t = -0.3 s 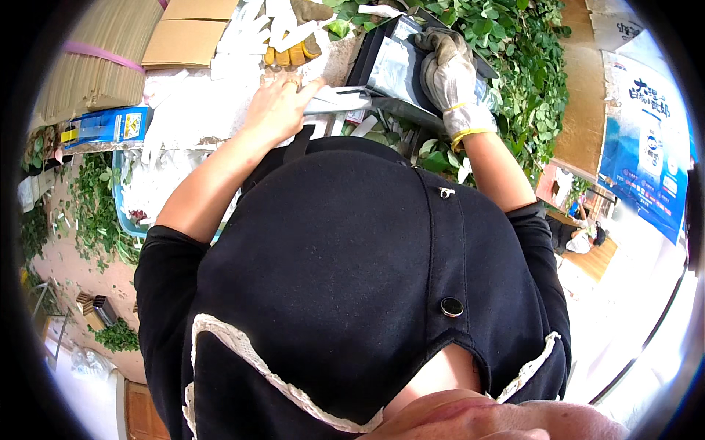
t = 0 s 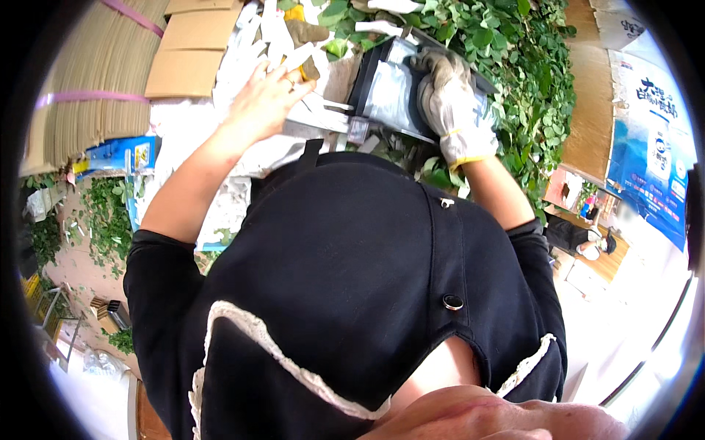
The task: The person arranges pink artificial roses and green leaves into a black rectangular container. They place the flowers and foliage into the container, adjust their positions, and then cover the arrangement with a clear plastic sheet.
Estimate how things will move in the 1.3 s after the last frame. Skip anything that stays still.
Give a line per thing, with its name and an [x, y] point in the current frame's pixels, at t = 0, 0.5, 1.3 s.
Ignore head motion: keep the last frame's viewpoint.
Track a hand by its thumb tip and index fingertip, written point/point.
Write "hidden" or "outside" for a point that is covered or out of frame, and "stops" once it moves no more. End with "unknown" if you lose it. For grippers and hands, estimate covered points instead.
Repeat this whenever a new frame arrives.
silver stapler: [317, 112] [339, 48] [416, 62]
black container with clear plastic cover: [416, 90] [423, 103] [433, 106]
left hand: [278, 99]/[309, 76] [307, 39]/[344, 28] [439, 77]/[432, 61]
right hand: [433, 72]/[424, 59] [427, 88]/[414, 72] [496, 94]/[508, 81]

